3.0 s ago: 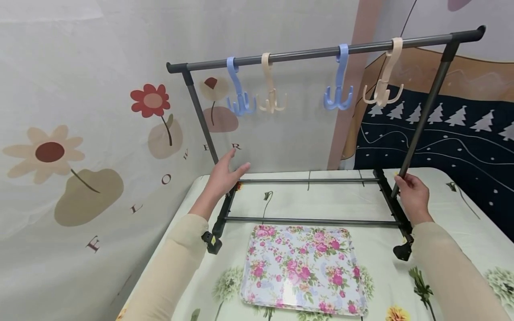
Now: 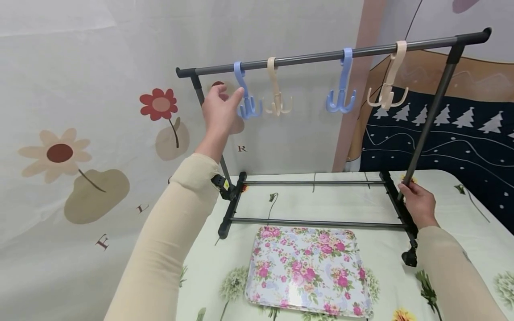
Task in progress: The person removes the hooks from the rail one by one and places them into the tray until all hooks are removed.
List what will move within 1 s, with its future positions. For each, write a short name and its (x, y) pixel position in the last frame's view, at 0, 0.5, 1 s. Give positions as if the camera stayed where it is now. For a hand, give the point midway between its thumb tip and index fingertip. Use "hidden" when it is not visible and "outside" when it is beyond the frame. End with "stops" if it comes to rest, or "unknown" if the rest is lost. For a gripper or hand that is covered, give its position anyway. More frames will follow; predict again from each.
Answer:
left hand: (226, 86) (230, 83) (237, 84)

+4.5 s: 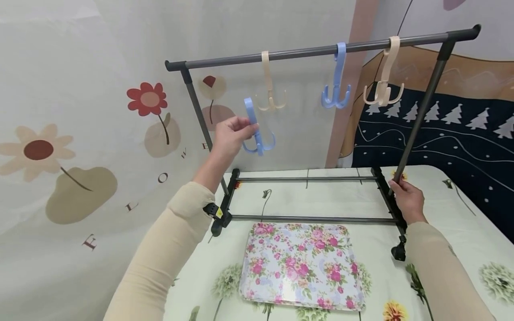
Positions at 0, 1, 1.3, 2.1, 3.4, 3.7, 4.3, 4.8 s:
blue plastic four-prong hook: (256, 129) (284, 168) (291, 177) (309, 200) (322, 227) (321, 229) stops
left hand: (249, 126) (279, 165) (286, 174) (304, 198) (316, 224) (316, 227) (311, 225) (297, 198)

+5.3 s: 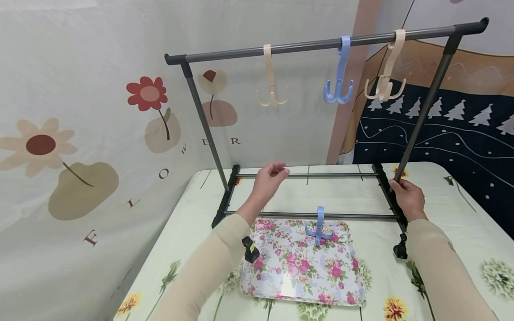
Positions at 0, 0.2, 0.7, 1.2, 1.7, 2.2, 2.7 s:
left hand: (281, 168) (275, 156) (261, 130) (252, 104) (257, 79) (260, 71) (262, 71)

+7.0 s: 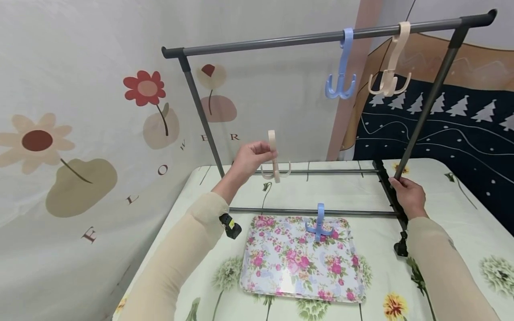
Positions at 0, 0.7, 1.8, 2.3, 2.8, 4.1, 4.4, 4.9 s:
beige plastic four-prong hook: (275, 158) (274, 184) (282, 213) (283, 219) stops
left hand: (270, 154) (269, 181) (276, 208) (278, 215) (277, 216) (260, 200) (248, 183) (222, 163)

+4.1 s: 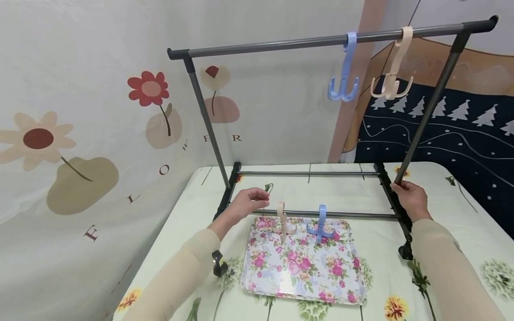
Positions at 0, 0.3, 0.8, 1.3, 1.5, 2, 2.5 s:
left hand: (262, 201) (250, 184) (225, 164) (208, 149) (204, 144) (202, 137) (206, 136)
right hand: (389, 184) (387, 185) (398, 182) (410, 168) (416, 159) (427, 128) (425, 84)

